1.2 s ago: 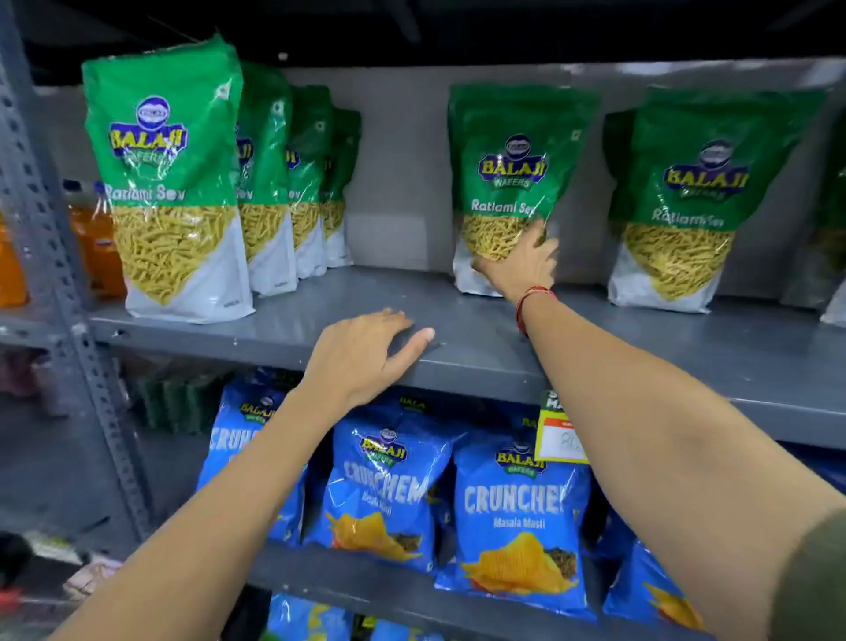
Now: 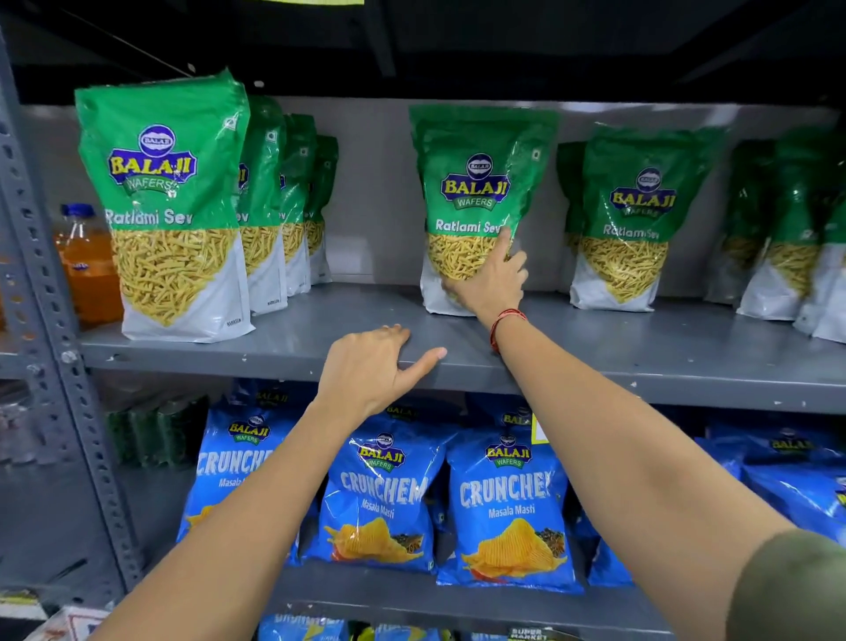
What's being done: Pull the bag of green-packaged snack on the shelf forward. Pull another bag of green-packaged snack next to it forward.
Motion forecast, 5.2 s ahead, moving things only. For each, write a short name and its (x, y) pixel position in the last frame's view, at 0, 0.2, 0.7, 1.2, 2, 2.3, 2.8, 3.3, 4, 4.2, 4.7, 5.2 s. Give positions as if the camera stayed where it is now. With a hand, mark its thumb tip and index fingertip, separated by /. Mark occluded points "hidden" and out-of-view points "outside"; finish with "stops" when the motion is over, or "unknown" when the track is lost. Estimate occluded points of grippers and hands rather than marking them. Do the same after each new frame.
green Balaji Ratlami Sev bag: (634, 219) (634, 219) (634, 219) (634, 219) (634, 219) (634, 219) (640, 215) (641, 212) (716, 205) (712, 211) (777, 210) (780, 207)
left hand: (442, 350)/(404, 340) (444, 356)/(402, 342) (444, 355)/(404, 342) (438, 345)/(412, 329) (620, 364)/(591, 338) (692, 367)/(627, 335) (696, 369)/(622, 360) (697, 368)/(621, 367) (757, 394)/(649, 358) (725, 392)/(629, 360) (718, 400)/(629, 363) (711, 402)/(627, 369)
right hand: (442, 279)/(508, 229) (443, 283)/(510, 230) (449, 306)/(526, 234) (447, 307)/(532, 236) (601, 265)/(657, 232) (635, 281)/(678, 248) (605, 274)/(665, 235) (603, 271)/(668, 231) (673, 285)/(760, 226) (669, 298)/(752, 232) (727, 322)/(824, 236) (771, 331)/(800, 277)

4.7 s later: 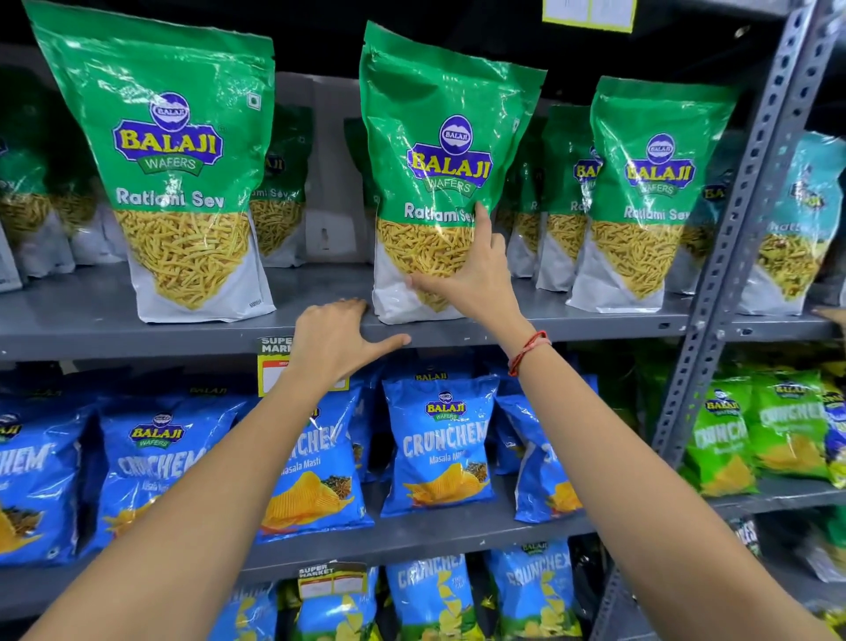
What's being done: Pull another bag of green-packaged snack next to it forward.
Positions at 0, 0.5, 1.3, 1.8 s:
right hand: (405, 274)/(478, 201) (437, 279)/(479, 236) (425, 265)/(453, 248) (431, 266)/(468, 244)

